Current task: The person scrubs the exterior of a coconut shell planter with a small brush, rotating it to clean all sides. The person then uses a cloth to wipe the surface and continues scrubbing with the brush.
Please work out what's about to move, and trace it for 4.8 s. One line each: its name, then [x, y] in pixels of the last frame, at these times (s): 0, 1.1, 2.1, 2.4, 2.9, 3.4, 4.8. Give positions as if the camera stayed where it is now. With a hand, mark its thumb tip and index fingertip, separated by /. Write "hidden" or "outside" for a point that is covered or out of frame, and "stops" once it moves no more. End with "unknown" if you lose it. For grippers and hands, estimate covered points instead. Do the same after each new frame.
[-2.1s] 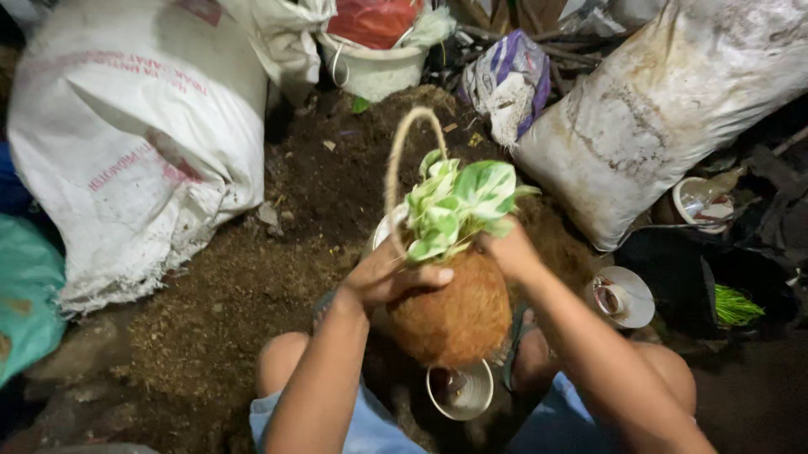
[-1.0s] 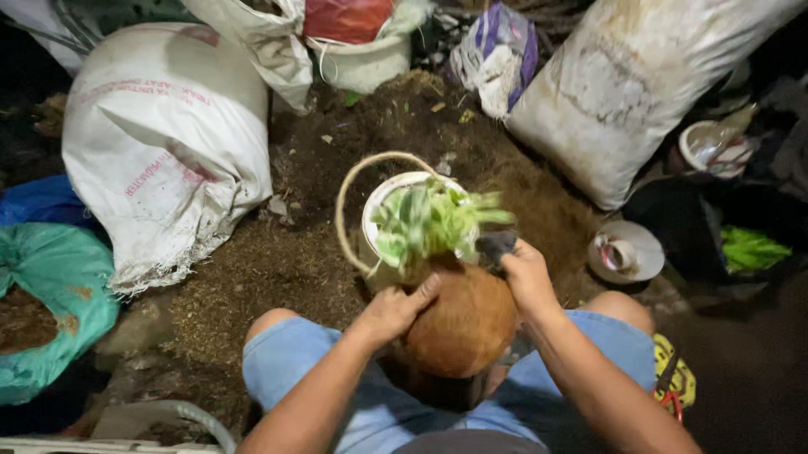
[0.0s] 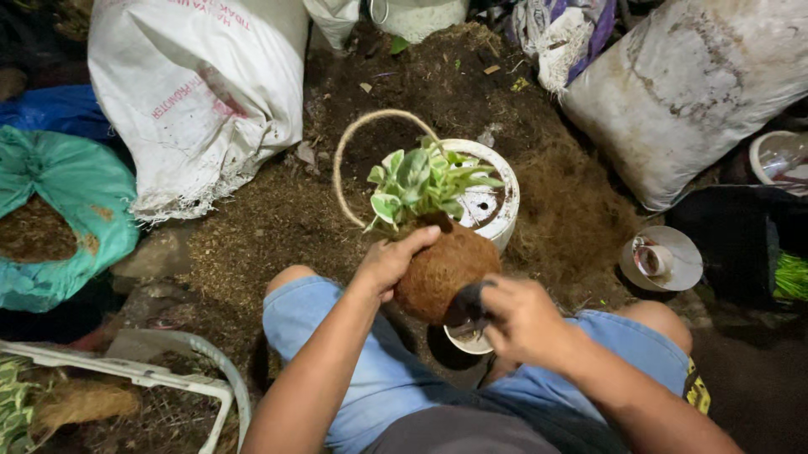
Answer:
coconut fiber planter with leafy plant and rope handle: [446, 269] [460, 301] [451, 267] [445, 286] [448, 262] [465, 309] [455, 326]
small dark cloth: [470, 301] hidden [453, 345] [485, 265] [440, 344] hidden [489, 226]
left hand: [431, 232]/[435, 235] [425, 265]/[444, 249] [433, 234]/[437, 226] [452, 252]/[447, 233] [443, 233]/[438, 215] [435, 275]/[444, 254] [398, 278]/[412, 265]
right hand: [486, 322]/[473, 299] [461, 259]/[453, 251] [452, 343]/[450, 320] [498, 290]/[486, 273] [454, 353]/[453, 340] [482, 259]/[474, 250] [484, 236]/[475, 234]

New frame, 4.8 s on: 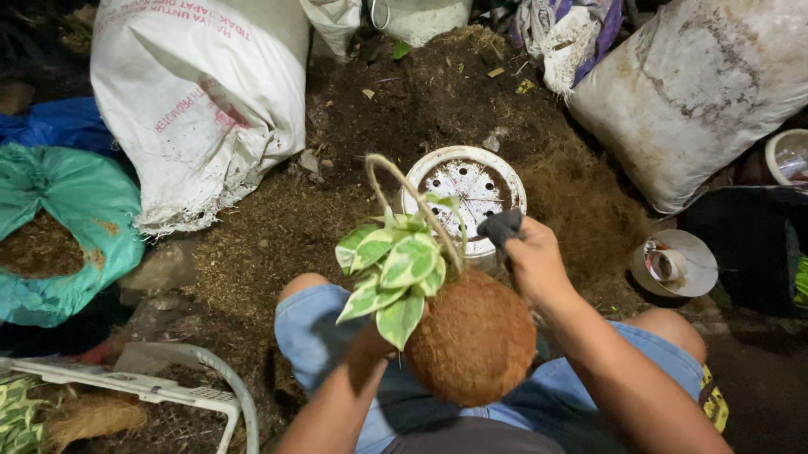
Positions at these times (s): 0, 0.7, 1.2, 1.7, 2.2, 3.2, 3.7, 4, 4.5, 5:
coconut fiber planter with leafy plant and rope handle: [466, 332] [443, 309] [431, 283] [436, 281] [432, 257] [477, 311] [486, 328] [471, 343] [437, 279] [432, 277]
small dark cloth: [500, 228] [489, 265] [488, 268] [488, 272] [458, 364] [506, 222] [519, 228] [513, 233] [471, 378] [466, 291]
left hand: [407, 283]/[421, 269] [402, 254]/[411, 242] [367, 246]/[384, 224] [386, 237]/[392, 217] [382, 232]/[383, 224] [435, 254]/[435, 230] [456, 312]/[449, 272] [421, 308]/[428, 273] [412, 271]/[404, 240] [382, 270]/[406, 229]
right hand: [494, 239]/[486, 237] [500, 286]/[489, 270] [452, 328]/[447, 305] [509, 287]/[487, 272] [473, 374]/[464, 360] [501, 240]/[491, 234] [513, 232]/[502, 228] [505, 242]/[495, 240] [486, 386]/[481, 375] [437, 302]/[431, 290]

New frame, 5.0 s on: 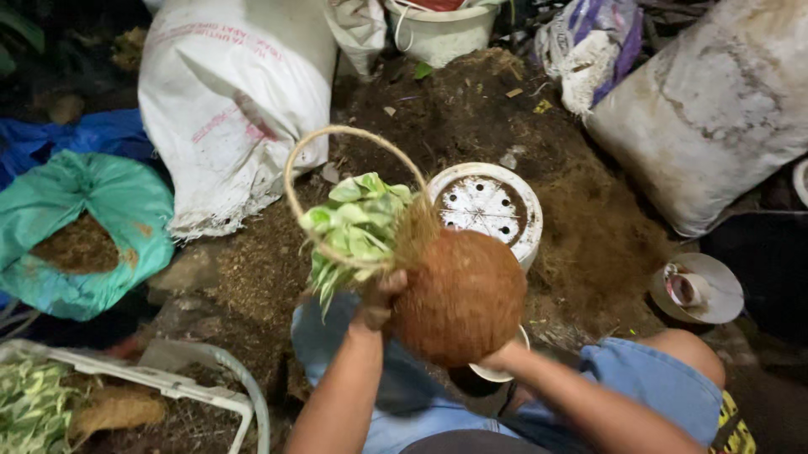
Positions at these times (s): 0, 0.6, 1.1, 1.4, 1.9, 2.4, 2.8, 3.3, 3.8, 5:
coconut fiber planter with leafy plant and rope handle: [452, 291] [476, 322] [457, 301] [464, 288] [483, 327] [465, 329] [480, 326] [466, 345] [446, 292] [471, 306]
small dark cloth: [484, 310] [483, 242] [500, 256] [496, 240] [492, 219] [509, 268] [521, 252] [521, 248] [479, 382] hidden
left hand: [406, 281]/[429, 245] [424, 287]/[436, 265] [450, 271]/[448, 246] [454, 262]/[451, 239] [447, 290]/[457, 279] [414, 268]/[441, 277] [444, 300]/[424, 331] [427, 330]/[455, 293] [422, 279]/[437, 248] [423, 267]/[452, 252]
right hand: [456, 321]/[450, 308] [483, 258]/[476, 255] [518, 279]/[498, 263] [458, 322]/[452, 304] [491, 241]/[477, 229] [521, 288]/[500, 275] [517, 258]/[506, 255] [515, 260]/[507, 256] [495, 397]/[481, 380] [473, 308]/[461, 292]

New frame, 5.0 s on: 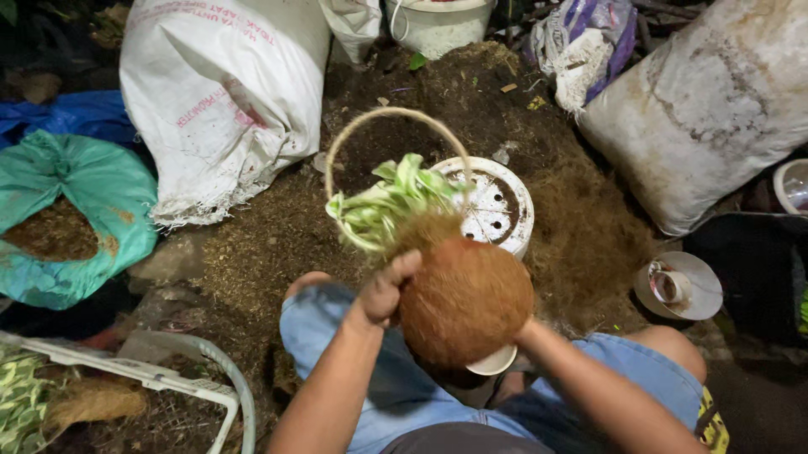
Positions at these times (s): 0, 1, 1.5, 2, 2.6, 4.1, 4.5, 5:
coconut fiber planter with leafy plant and rope handle: [462, 295] [438, 287] [437, 282] [440, 279] [445, 282] [455, 290] [448, 287] [441, 280]
small dark cloth: hidden [501, 307] [484, 380] [468, 365] [462, 368] hidden [506, 245] [460, 371]
left hand: [415, 255]/[444, 241] [419, 236]/[440, 254] [411, 230]/[444, 242] [406, 225]/[446, 236] [412, 230]/[450, 239] [420, 237]/[454, 247] [422, 236]/[457, 248] [405, 232]/[440, 243]
right hand: [463, 297]/[451, 281] [514, 324]/[503, 312] [496, 395]/[487, 377] [471, 365]/[462, 349] [467, 377]/[462, 363] [462, 340]/[459, 317] [513, 270]/[497, 256] [478, 388]/[468, 370]

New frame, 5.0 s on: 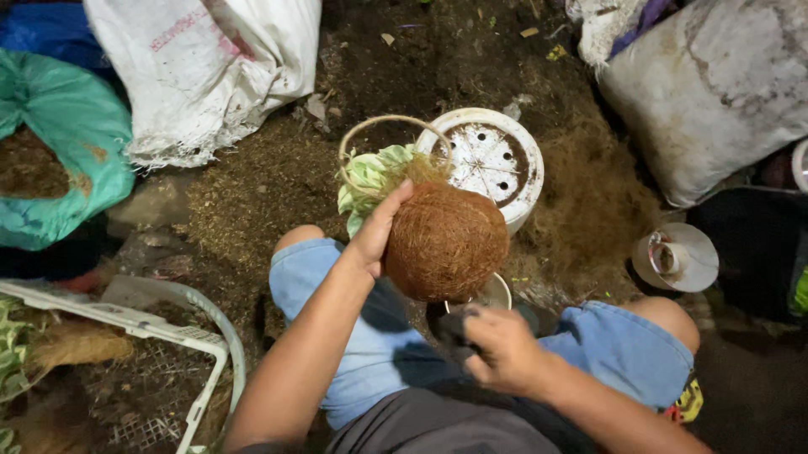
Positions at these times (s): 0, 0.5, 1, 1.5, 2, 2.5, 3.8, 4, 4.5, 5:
coconut fiber planter with leafy plant and rope handle: [443, 237] [460, 261] [448, 272] [449, 310] [417, 232] [432, 256] [449, 263] [447, 263] [440, 258] [443, 256]
small dark cloth: [456, 330] [484, 285] [516, 235] [514, 213] [455, 339] hidden [509, 209] [510, 226] [514, 276] hidden
left hand: [408, 184]/[444, 197] [427, 208]/[458, 215] [422, 229]/[440, 241] [415, 283]/[434, 254] [373, 195]/[410, 187] [390, 212]/[425, 207] [415, 212]/[450, 219] [409, 215]/[446, 218] [410, 211]/[446, 217] [405, 208]/[444, 211]
right hand: [473, 348]/[464, 330] [487, 226]/[479, 215] [510, 232]/[503, 227] [503, 229]/[494, 223] [468, 354]/[459, 339] [454, 250]/[448, 239] [505, 232]/[497, 223] [463, 276]/[454, 258] [522, 295]/[507, 272] [450, 329]/[440, 308]

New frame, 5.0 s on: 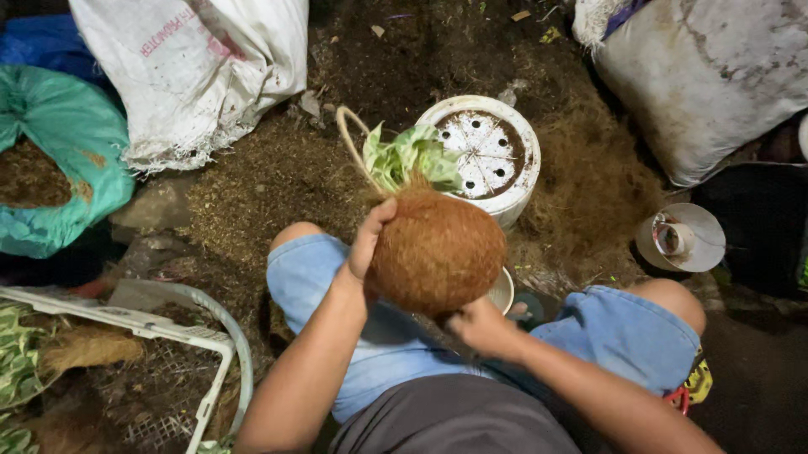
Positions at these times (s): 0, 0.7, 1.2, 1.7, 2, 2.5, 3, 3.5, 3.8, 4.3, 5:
coconut fiber planter with leafy plant and rope handle: [434, 246] [443, 248] [442, 253] [442, 246] [450, 272] [455, 284] [465, 301] [446, 270] [454, 286] [436, 281] [431, 263]
small dark cloth: hidden hidden [496, 229] [451, 337] [499, 236] [506, 218] [496, 253] [485, 291] [458, 212] [477, 287] hidden
left hand: [393, 201]/[433, 202] [400, 205]/[438, 209] [415, 213]/[444, 215] [405, 216]/[431, 206] [417, 253]/[429, 242] [438, 257]/[438, 232] [420, 288]/[448, 235] [413, 247]/[432, 208] [406, 262]/[435, 219] [409, 256]/[428, 212] [378, 250]/[402, 195]
right hand: [449, 318]/[439, 298] [455, 281]/[450, 256] [508, 247]/[491, 232] [464, 353]/[450, 335] [500, 254]/[487, 235] [496, 225]/[485, 209] [464, 242]/[456, 234] [494, 308]/[485, 293] [467, 219]/[460, 210] [494, 306]/[480, 287] [443, 351]/[432, 331]

